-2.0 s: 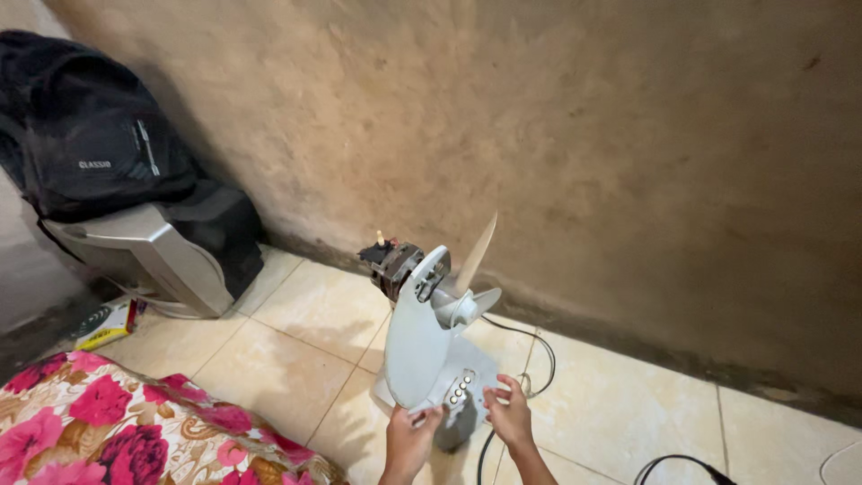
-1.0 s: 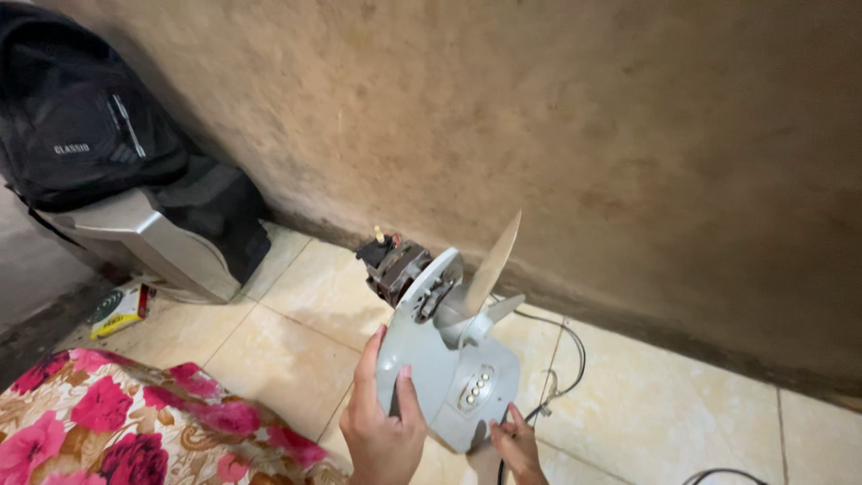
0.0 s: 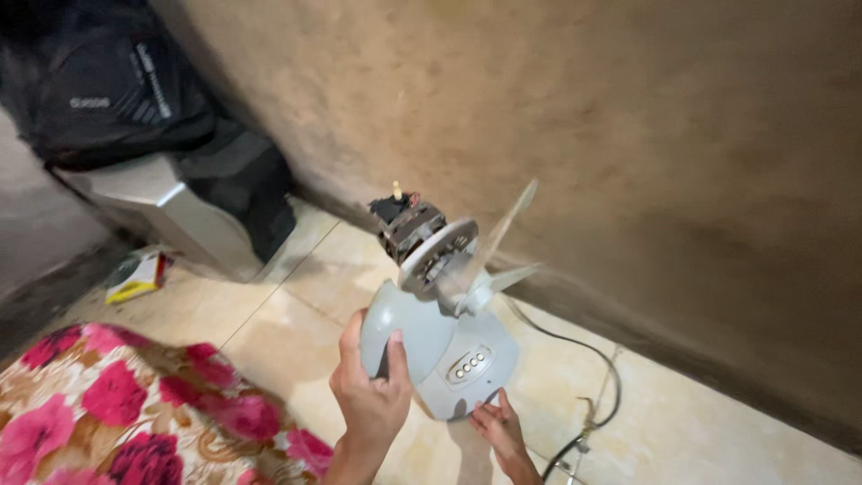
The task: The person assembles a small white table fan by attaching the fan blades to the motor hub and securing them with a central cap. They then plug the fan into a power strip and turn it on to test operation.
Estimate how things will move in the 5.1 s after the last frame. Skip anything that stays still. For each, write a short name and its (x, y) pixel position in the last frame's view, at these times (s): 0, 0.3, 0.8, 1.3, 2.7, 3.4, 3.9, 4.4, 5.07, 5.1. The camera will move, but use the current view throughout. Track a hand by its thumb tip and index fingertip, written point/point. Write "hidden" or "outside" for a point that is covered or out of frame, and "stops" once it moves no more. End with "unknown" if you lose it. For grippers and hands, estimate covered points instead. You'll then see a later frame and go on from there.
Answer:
white table fan: (447, 310) (428, 297) (410, 291) (413, 291) (413, 280) (413, 280) (411, 295) (407, 293) (416, 283) (416, 283)
left hand: (394, 333)/(362, 307) (375, 314)/(346, 290) (344, 303)/(314, 284) (354, 320)/(331, 302) (455, 428)/(422, 387) (396, 418)/(371, 377) (369, 415)/(351, 381) (365, 419)/(349, 387) (356, 423)/(349, 388) (357, 424)/(349, 388)
right hand: (478, 406)/(501, 390) (463, 399)/(477, 382) (450, 394)/(461, 378) (452, 393)/(472, 381) (536, 467)/(551, 435) (439, 332)/(457, 295) (407, 298)/(421, 272) (419, 298)/(417, 274) (469, 283)/(444, 312) (469, 285)/(443, 312)

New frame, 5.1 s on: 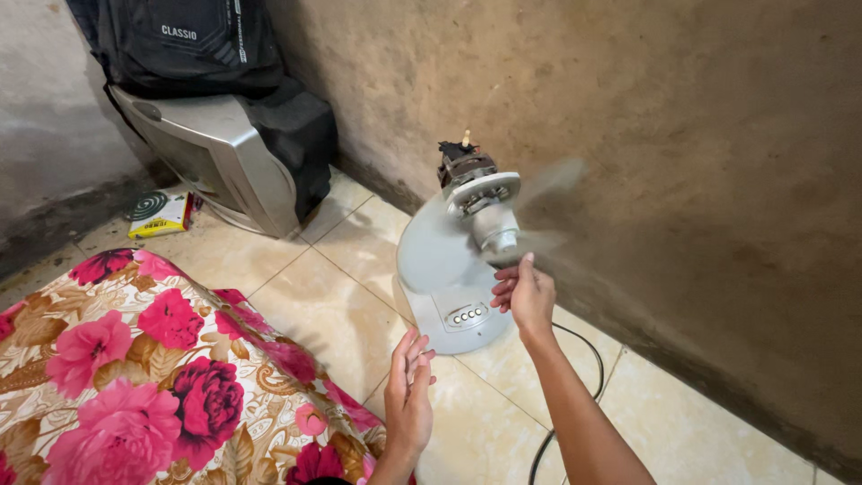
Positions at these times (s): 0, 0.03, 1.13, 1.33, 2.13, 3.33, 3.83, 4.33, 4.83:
left hand: (422, 360)/(412, 331) (423, 360)/(412, 331) (557, 398)/(546, 365) (603, 413)/(590, 377) outside/(731, 475) outside outside outside outside
right hand: (531, 256)/(499, 279) (530, 257)/(498, 279) (645, 381)/(618, 389) (687, 407)/(658, 414) outside outside outside outside outside

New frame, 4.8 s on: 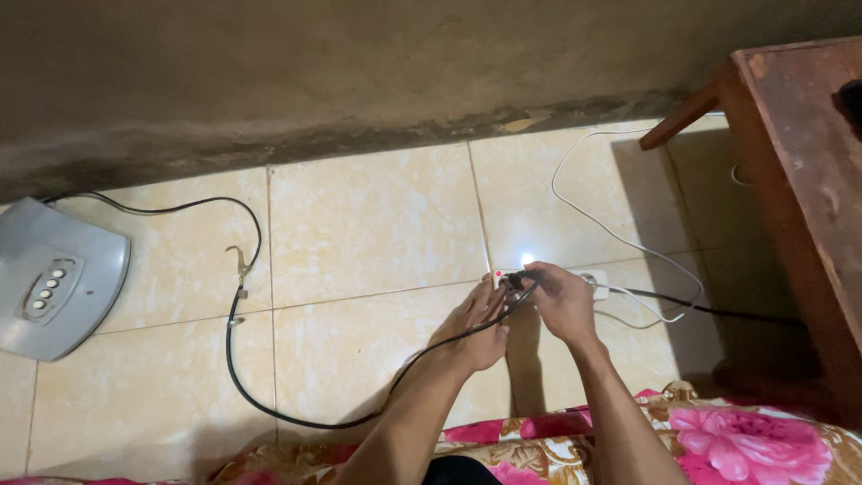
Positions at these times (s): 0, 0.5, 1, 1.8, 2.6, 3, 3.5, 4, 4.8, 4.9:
left hand: (504, 327)/(500, 284) (495, 341)/(486, 290) (514, 375)/(497, 313) (542, 388)/(518, 336) (468, 361)/(473, 350) (337, 308)/(338, 281) (112, 355)/(106, 325) (25, 365)/(12, 344) (45, 356)/(25, 343) (43, 357)/(24, 343)
right hand: (525, 282)/(526, 267) (514, 286)/(516, 270) (511, 288)/(510, 275) (514, 295)/(513, 282) (516, 287)/(508, 248) (373, 261)/(363, 226) (143, 339)/(123, 299) (48, 355)/(24, 319) (128, 346)/(85, 294) (121, 351)/(75, 294)

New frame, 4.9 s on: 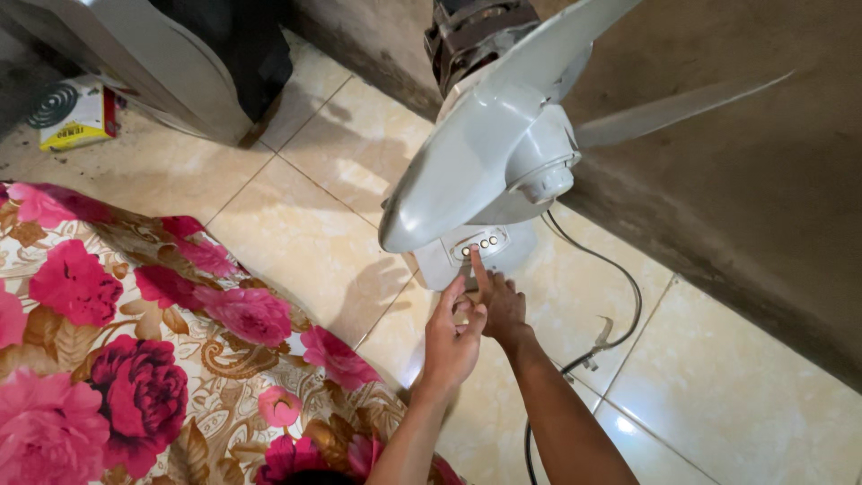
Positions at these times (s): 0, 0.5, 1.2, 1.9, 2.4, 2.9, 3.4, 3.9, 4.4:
left hand: (482, 310)/(461, 278) (482, 330)/(458, 294) (478, 340)/(454, 302) (490, 371)/(469, 326) (442, 377)/(455, 321) (398, 392)/(444, 324) (390, 423)/(437, 337) outside/(489, 384) outside/(507, 362)
right hand: (462, 310)/(477, 248) (481, 310)/(475, 249) (477, 315)/(480, 254) (489, 352)/(514, 299) (613, 369)/(583, 312) (722, 418)/(640, 329) (762, 458)/(670, 357) outside/(661, 387) (571, 481)/(609, 389)

